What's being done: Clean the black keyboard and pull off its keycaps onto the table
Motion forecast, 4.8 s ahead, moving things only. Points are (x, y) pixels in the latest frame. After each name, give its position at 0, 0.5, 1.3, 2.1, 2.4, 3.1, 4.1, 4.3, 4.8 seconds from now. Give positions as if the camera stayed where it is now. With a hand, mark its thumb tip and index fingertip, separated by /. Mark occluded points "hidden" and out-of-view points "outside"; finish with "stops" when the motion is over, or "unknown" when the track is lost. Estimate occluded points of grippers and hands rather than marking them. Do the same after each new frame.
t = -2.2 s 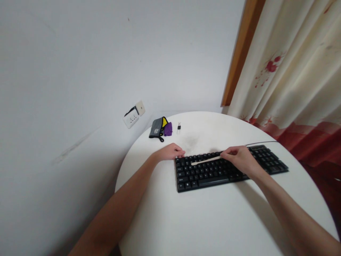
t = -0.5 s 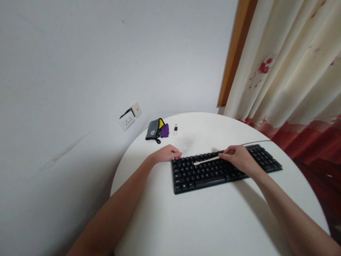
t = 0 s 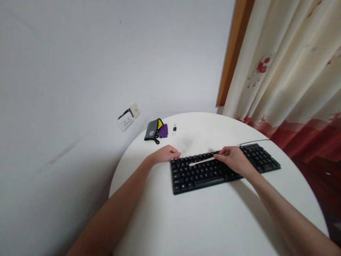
cream toothbrush: (207, 160) (215, 158) (220, 158) (219, 158) (219, 158) (216, 153) (207, 156) (210, 155) (214, 158)
right hand: (215, 155)/(219, 158) (222, 154)/(226, 157) (228, 153)/(231, 156) (227, 153)/(231, 156) (227, 153)/(231, 156) (224, 145)/(225, 147) (214, 150)/(217, 150) (217, 150)/(219, 148) (221, 153)/(223, 157)

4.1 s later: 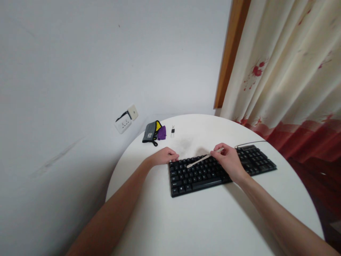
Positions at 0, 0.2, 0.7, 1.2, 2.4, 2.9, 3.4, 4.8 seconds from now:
cream toothbrush: (205, 158) (208, 157) (211, 160) (209, 158) (225, 155) (240, 150) (252, 145) (224, 142)
right hand: (211, 152)/(214, 152) (214, 152)/(216, 150) (219, 155)/(221, 159) (215, 153)/(216, 151) (230, 149)/(232, 155) (249, 144)/(248, 149) (261, 139)/(257, 140) (234, 137)/(233, 140)

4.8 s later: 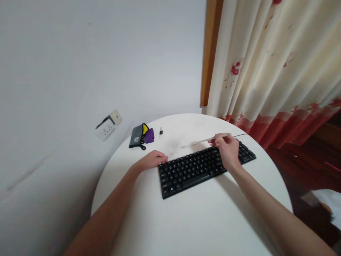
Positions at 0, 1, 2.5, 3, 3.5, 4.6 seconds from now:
cream toothbrush: (209, 139) (179, 169) (212, 156) (226, 151) (237, 146) (255, 136)
right hand: (218, 134)/(217, 137) (183, 163)/(185, 166) (217, 151)/(222, 152) (232, 146)/(236, 146) (242, 140)/(242, 135) (269, 131)/(268, 123)

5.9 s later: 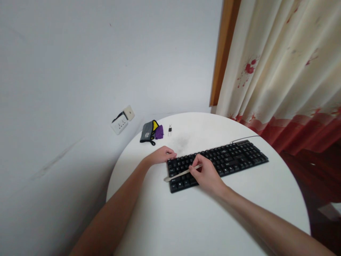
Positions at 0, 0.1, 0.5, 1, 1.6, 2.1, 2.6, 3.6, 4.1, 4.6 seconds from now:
cream toothbrush: (183, 173) (184, 173) (195, 169) (213, 164) (241, 154) (236, 150) (254, 147) (265, 132) (185, 173) (191, 175)
right hand: (190, 167)/(195, 169) (192, 166)/(197, 168) (202, 163)/(207, 164) (220, 158)/(224, 160) (248, 149)/(252, 147) (240, 141)/(241, 143) (262, 138)/(263, 142) (277, 124)/(279, 127) (187, 164)/(193, 167) (198, 166)/(205, 170)

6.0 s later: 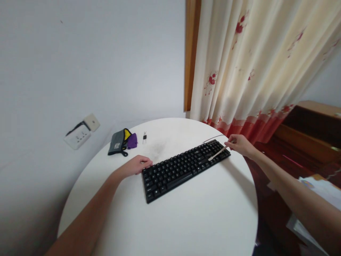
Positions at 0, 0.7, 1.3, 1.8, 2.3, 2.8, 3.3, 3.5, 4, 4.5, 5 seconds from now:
cream toothbrush: (221, 151) (238, 142) (203, 158) (169, 198) (176, 194) (190, 186) (212, 171) (223, 165) (254, 154) (243, 159) (240, 164)
left hand: (154, 163)/(150, 170) (153, 163)/(151, 170) (153, 164)/(151, 170) (154, 165)/(151, 171) (154, 167)/(150, 173) (154, 165)/(145, 172) stops
right hand: (222, 144)/(228, 145) (240, 136)/(245, 138) (210, 157)/(216, 160) (180, 196)/(185, 201) (187, 193)/(186, 194) (202, 185)/(199, 187) (222, 170)/(220, 173) (232, 164)/(229, 167) (262, 157)/(263, 161) (251, 165)/(252, 174) (247, 169)/(245, 178)

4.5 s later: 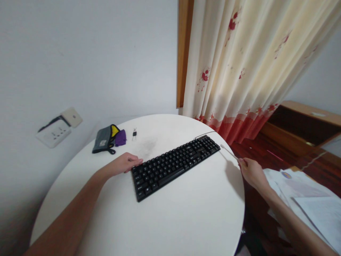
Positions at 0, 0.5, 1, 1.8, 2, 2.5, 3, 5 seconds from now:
cream toothbrush: (232, 155) (230, 159) (223, 166) (183, 191) (200, 179) (202, 178) (191, 188) hidden
left hand: (143, 162)/(132, 170) (143, 162)/(131, 170) (143, 162)/(131, 169) (143, 162)/(131, 170) (143, 162)/(131, 170) (143, 163)/(132, 170) (143, 163)/(131, 170) (140, 166)/(141, 169)
right hand: (239, 160)/(239, 168) (235, 164)/(233, 172) (228, 171)/(228, 178) (195, 203)/(194, 210) (208, 191)/(207, 198) (210, 188)/(209, 193) (201, 199)/(201, 205) unknown

